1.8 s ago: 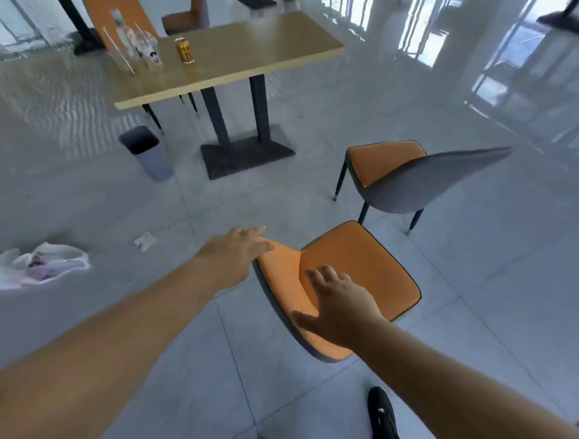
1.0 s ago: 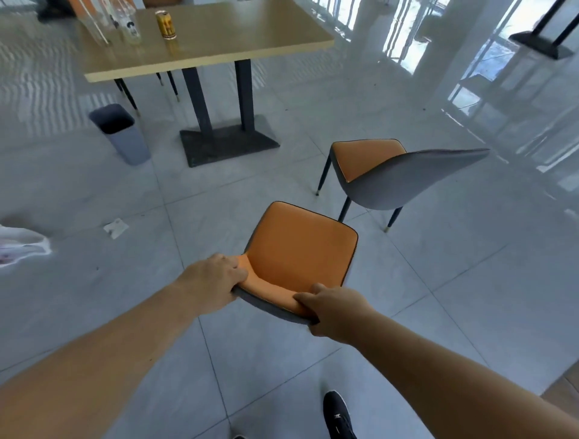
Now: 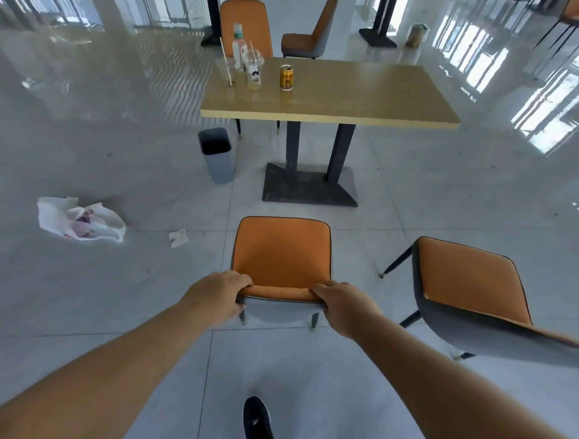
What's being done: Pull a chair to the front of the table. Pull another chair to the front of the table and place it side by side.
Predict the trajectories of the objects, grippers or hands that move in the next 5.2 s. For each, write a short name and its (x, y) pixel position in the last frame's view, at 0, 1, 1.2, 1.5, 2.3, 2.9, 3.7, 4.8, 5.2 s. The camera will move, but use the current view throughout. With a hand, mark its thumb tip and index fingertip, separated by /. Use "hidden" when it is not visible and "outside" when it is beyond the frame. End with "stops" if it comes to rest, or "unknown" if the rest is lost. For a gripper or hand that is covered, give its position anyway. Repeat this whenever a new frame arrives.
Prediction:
orange chair with grey back: (281, 269) (286, 174) (284, 175) (285, 180) (285, 180) (285, 180) (285, 180) (293, 155) (299, 143)
orange chair with grey back: (479, 303) (479, 303) (479, 303) (479, 303) (479, 303) outside (413, 172) (391, 137) (385, 136)
left hand: (244, 304)/(251, 290) (270, 157)/(272, 150) (264, 158)/(267, 150) (290, 151)/(283, 130) outside/(578, 268) (538, 328)/(540, 323) (385, 200)/(392, 195) (316, 159)/(315, 154) (315, 163)/(315, 159)
right hand: (325, 301)/(314, 297) (321, 157)/(312, 154) (313, 160)/(307, 155) (337, 154)/(345, 127) outside outside (435, 207)/(425, 199) (384, 165)/(383, 168) (373, 165)/(371, 167)

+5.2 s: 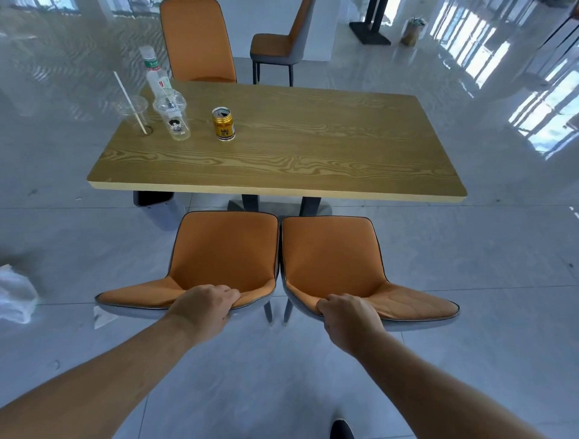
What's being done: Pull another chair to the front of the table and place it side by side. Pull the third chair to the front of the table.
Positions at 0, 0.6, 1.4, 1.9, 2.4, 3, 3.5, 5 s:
orange chair with grey back: (213, 267) (222, 234) stops
orange chair with grey back: (346, 273) (367, 264) stops
left hand: (230, 315)/(232, 306) outside outside outside outside outside outside outside
right hand: (329, 314)/(325, 314) outside outside outside outside outside outside outside

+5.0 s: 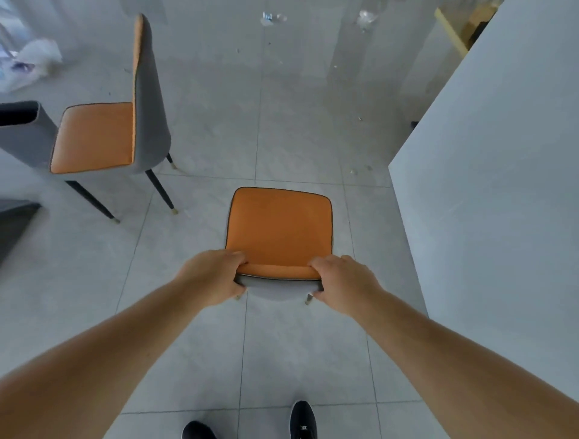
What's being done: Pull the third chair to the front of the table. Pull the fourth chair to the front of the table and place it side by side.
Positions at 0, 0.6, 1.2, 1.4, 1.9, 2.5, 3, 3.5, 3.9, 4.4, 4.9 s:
orange chair with grey back: (280, 249) (183, 263) outside outside outside outside outside stops
orange chair with grey back: (118, 131) (118, 131) (118, 131) (118, 131) (118, 131) (118, 131) (118, 131) (118, 131) (118, 96) (45, 130) outside
left hand: (243, 286)/(240, 275) (112, 330)/(108, 328) outside outside outside outside outside (142, 26)/(114, 33) (146, 59)/(139, 58) (45, 96)/(42, 91) outside
right hand: (310, 291)/(313, 272) (199, 294)/(190, 276) outside outside outside outside outside (132, 24)/(120, 18) (149, 35)/(134, 40) (64, 73)/(46, 70) outside

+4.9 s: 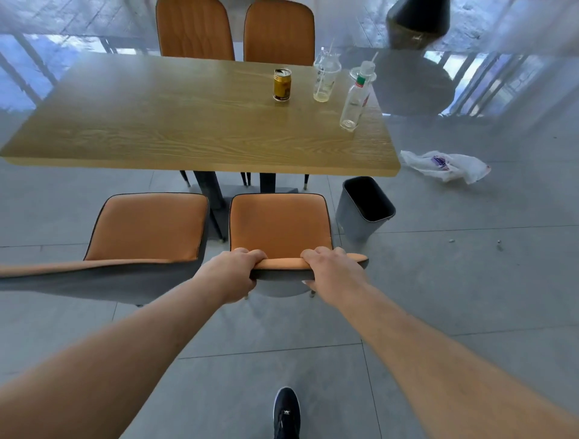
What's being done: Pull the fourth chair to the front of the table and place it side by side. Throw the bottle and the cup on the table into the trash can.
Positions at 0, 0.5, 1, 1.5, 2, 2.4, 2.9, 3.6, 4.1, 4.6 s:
orange chair with grey back: (136, 252) (132, 248) (125, 248) (121, 247) (179, 210) stops
orange chair with grey back: (283, 243) (283, 238) (276, 239) (255, 245) stops
left hand: (252, 274)/(268, 262) (146, 266)/(140, 255) (124, 272)/(112, 270) (131, 267)/(127, 272) (146, 187)/(141, 163) outside unknown
right hand: (305, 275)/(304, 261) (249, 268)/(244, 261) (230, 274)/(235, 264) (201, 287)/(203, 283) (185, 193)/(218, 172) outside unknown

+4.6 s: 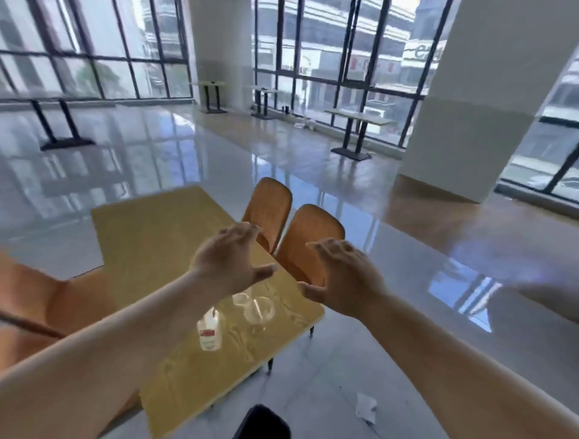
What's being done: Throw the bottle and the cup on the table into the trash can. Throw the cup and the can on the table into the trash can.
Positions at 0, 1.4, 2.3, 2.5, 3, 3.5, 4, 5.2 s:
clear plastic bottle with white cap: (209, 328) (162, 362) outside outside outside stops
clear plastic cup with straw: (260, 313) (243, 304) (269, 420) (264, 433) hidden hidden hidden hidden
dome-lid plastic cup with printed logo: (241, 299) (241, 299) (241, 299) (241, 299) (241, 299) (241, 299) (235, 286) (218, 412)
gold drink can: (218, 266) (218, 266) (218, 266) (218, 266) (218, 266) (218, 266) (217, 266) (264, 376)
left hand: (280, 266)/(258, 231) (215, 356)/(182, 349) outside outside (239, 383)/(200, 372) (259, 276)/(224, 266) (251, 281)/(223, 270) (252, 415)/(201, 403)
right hand: (296, 284)/(310, 243) (247, 328)/(238, 284) outside/(264, 402) outside/(257, 404) (274, 368)/(269, 338) (248, 252)/(246, 235) (218, 272)/(214, 253) (265, 396)/(258, 357)

